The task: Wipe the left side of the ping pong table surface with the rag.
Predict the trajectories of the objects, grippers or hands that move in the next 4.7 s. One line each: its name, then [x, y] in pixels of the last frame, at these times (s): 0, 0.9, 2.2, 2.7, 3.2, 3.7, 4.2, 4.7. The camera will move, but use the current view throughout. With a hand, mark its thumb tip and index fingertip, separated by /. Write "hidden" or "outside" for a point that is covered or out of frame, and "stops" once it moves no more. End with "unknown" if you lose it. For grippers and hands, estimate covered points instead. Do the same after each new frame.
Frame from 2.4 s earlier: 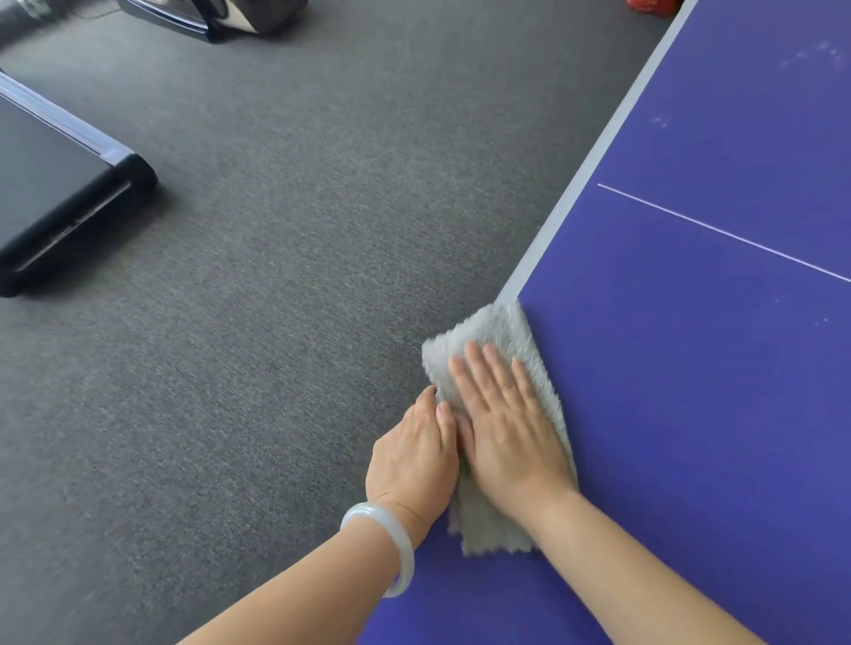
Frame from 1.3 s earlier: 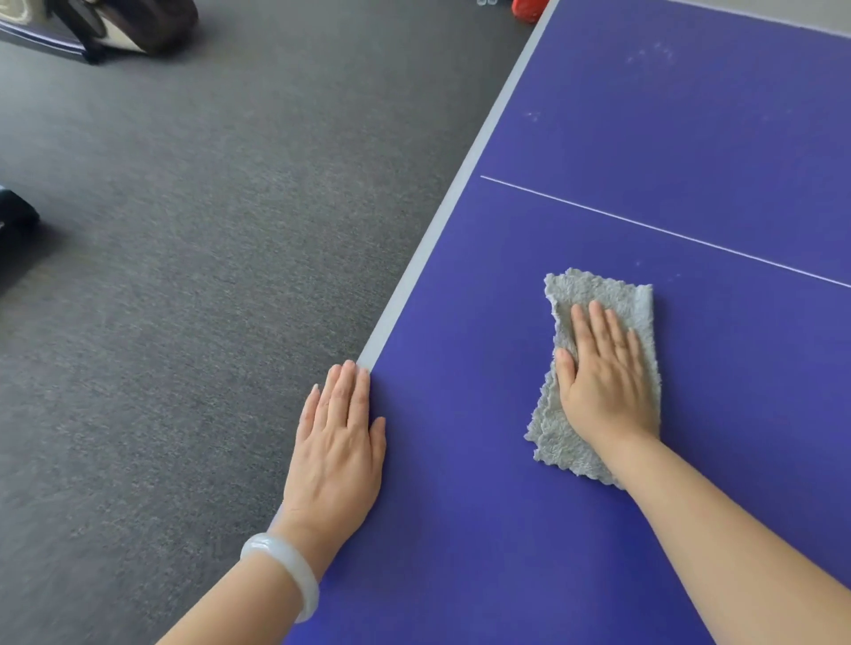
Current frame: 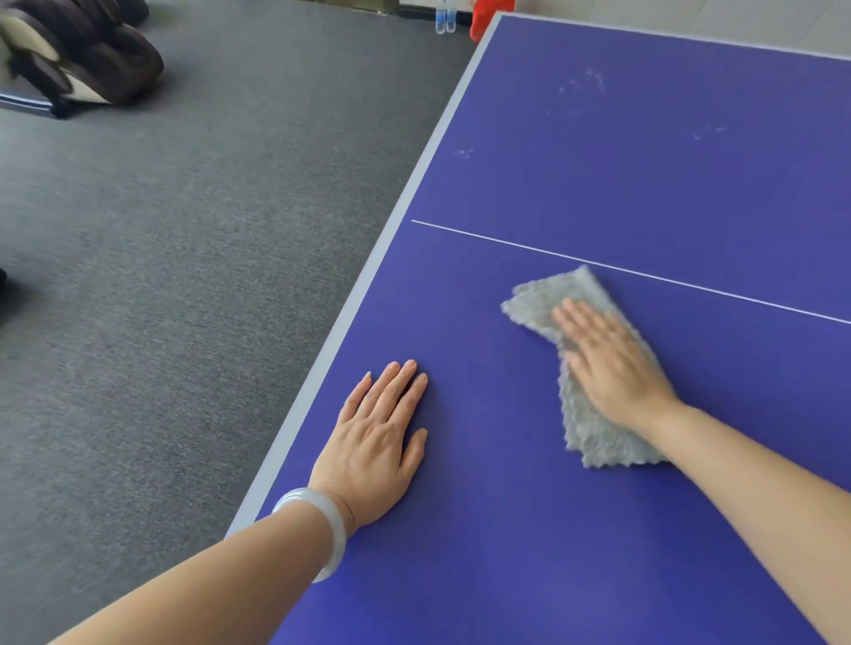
gray rag: [598, 367] [497, 429] [420, 264] [409, 388] [448, 429] [469, 540] outside outside
left hand: [420, 425]/[421, 372] [419, 426]/[417, 374] [292, 435]/[282, 462] [273, 441]/[273, 469] [280, 436]/[279, 465] [282, 434]/[274, 468] [274, 436]/[278, 462] [433, 463]/[428, 409]
right hand: [568, 347]/[561, 307] [466, 413]/[458, 367] [385, 250]/[390, 221] [377, 388]/[353, 350] [414, 421]/[403, 375] [433, 536]/[422, 469] outside/[278, 600] outside/[479, 579]

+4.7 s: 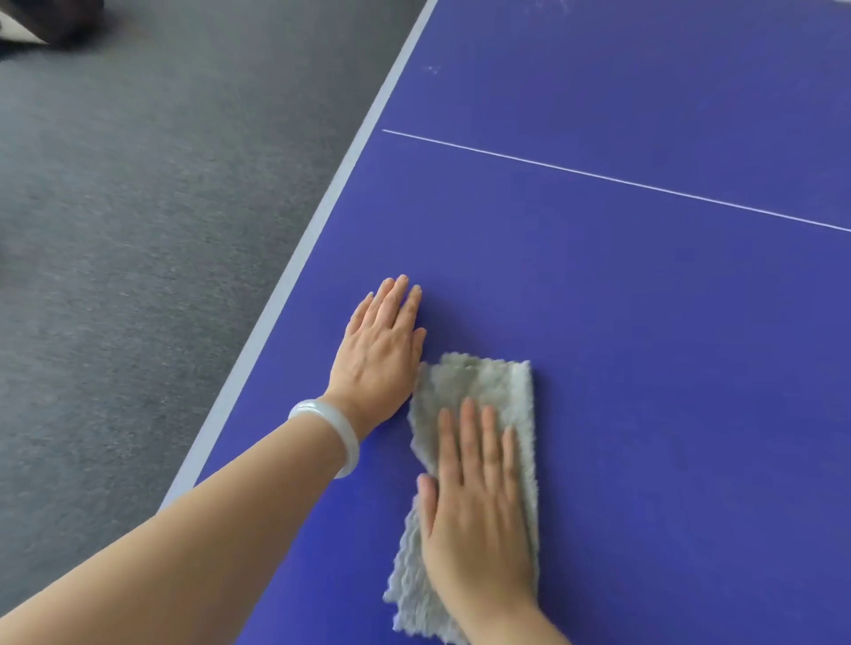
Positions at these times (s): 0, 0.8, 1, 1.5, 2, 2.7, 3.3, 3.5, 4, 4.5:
gray rag: [469, 492] [579, 363] [738, 326] [534, 234] [563, 371] [826, 476] outside outside outside outside
left hand: [415, 325]/[409, 282] [462, 319]/[456, 281] [462, 320]/[456, 281] [468, 316]/[458, 278] [465, 316]/[454, 282] [537, 412]/[539, 373] [569, 467]/[570, 408] [570, 466]/[570, 410] [507, 532]/[509, 467] [494, 528]/[506, 469]
right hand: [431, 473]/[457, 415] [564, 340]/[551, 298] [720, 286]/[745, 264] [515, 213]/[511, 182] [538, 344]/[556, 302] [809, 440]/[822, 398] outside [802, 632]/[842, 597] outside/[848, 618] outside

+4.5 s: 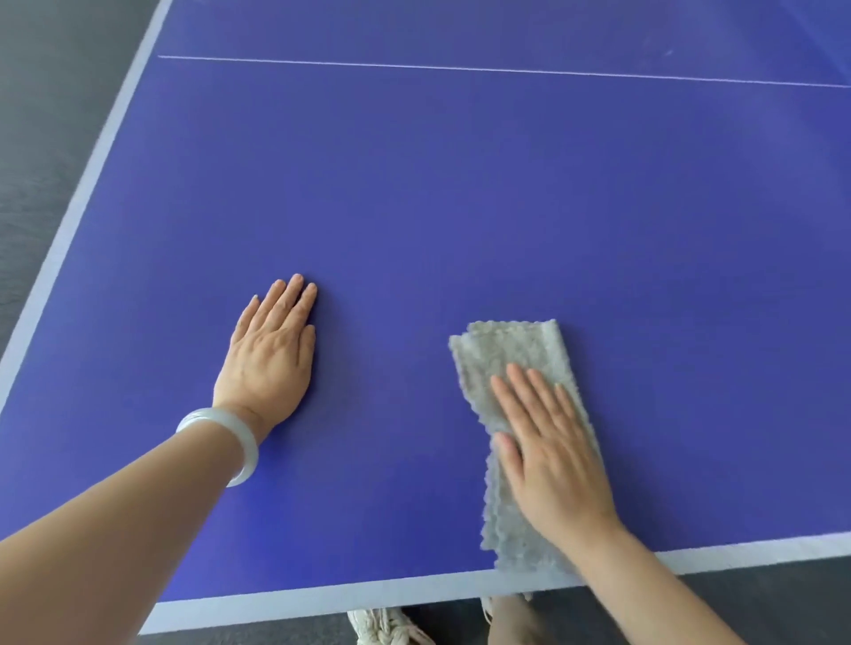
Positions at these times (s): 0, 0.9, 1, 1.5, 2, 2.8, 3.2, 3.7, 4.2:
gray rag: [527, 442] [679, 358] [680, 359] [735, 299] [744, 275] [667, 221] [665, 220] [617, 133] [706, 143]
left hand: [301, 326]/[304, 284] [461, 318]/[450, 284] [514, 291]/[500, 248] [535, 274]/[519, 235] [533, 267]/[518, 236] [536, 240]/[528, 234] [559, 169]/[537, 151] [558, 173]/[540, 149] [555, 170]/[531, 147]
right hand: [503, 430]/[503, 380] [656, 334]/[669, 301] [654, 337]/[667, 303] [713, 272]/[732, 250] [721, 254]/[724, 230] [645, 205]/[649, 180] [641, 202]/[639, 179] [594, 118]/[601, 95] [690, 119]/[700, 105]

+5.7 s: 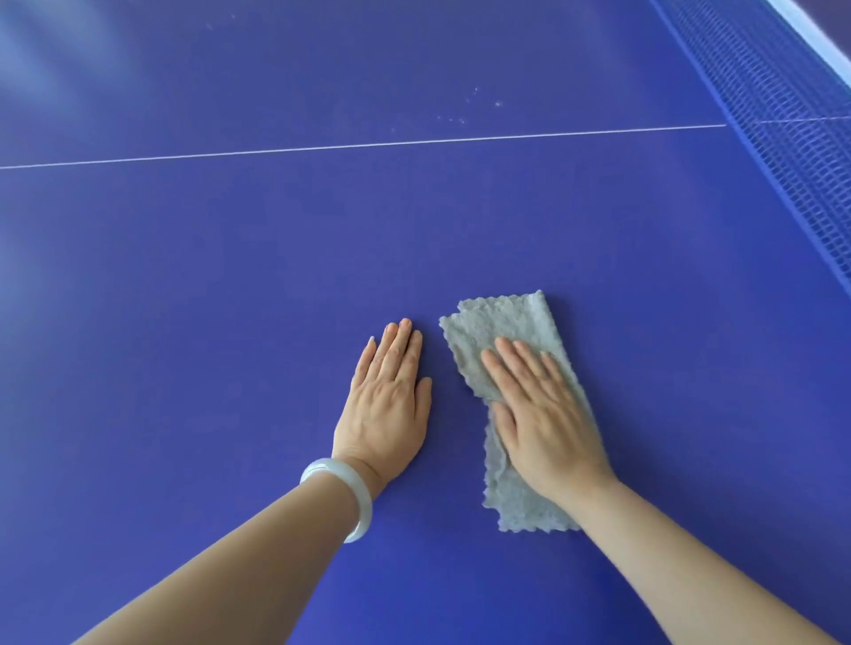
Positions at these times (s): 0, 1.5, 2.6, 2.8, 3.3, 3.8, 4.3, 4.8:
gray rag: [525, 410] [729, 462] [708, 617] outside outside outside [742, 404] [677, 329]
left hand: [420, 375]/[411, 327] [417, 380]/[407, 334] [588, 434]/[576, 378] [585, 437]/[571, 381] [573, 430]/[557, 388] [585, 300]/[571, 259] [565, 288]/[554, 251] [572, 285]/[554, 250]
right hand: [502, 398]/[496, 351] [702, 435]/[714, 392] [663, 584]/[689, 526] [849, 593]/outside outside outside [717, 382]/[715, 340] [654, 312]/[644, 278]

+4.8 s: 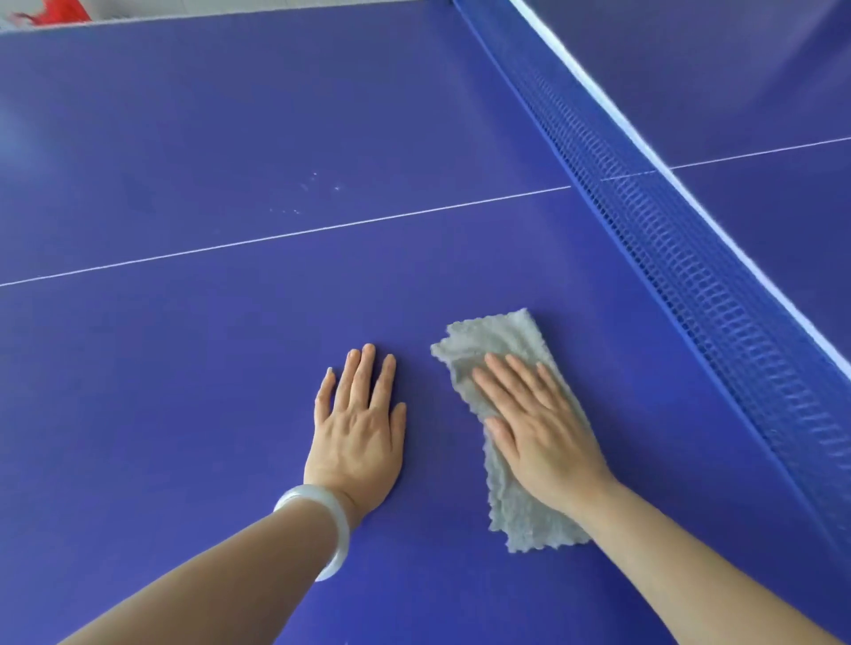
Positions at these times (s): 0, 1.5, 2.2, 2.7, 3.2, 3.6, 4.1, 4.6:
gray rag: [521, 428] [460, 334] [474, 285] [484, 328] [406, 438] [402, 443] outside outside
left hand: [394, 400]/[385, 353] [325, 333]/[316, 299] [326, 335]/[319, 307] [325, 333]/[319, 304] [327, 329]/[317, 291] [232, 444]/[232, 407] [185, 504]/[178, 448] [202, 519]/[189, 461]
right hand: [494, 413]/[486, 369] [434, 325]/[417, 295] [449, 264]/[448, 232] [461, 309]/[457, 274] [369, 407]/[389, 377] [374, 414]/[384, 364] outside/[301, 580] [336, 632]/[324, 594]

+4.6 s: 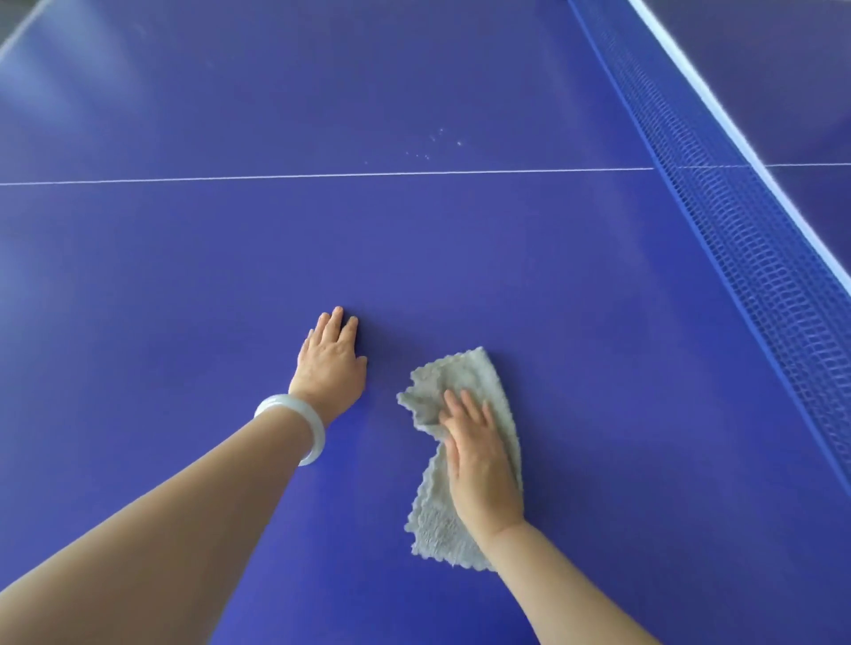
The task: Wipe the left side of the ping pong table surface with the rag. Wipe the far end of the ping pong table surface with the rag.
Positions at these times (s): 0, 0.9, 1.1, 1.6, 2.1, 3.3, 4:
gray rag: [464, 457] outside outside hidden outside outside outside
left hand: [359, 353]/[350, 315] outside outside unknown
right hand: [452, 433]/[442, 413] outside outside unknown

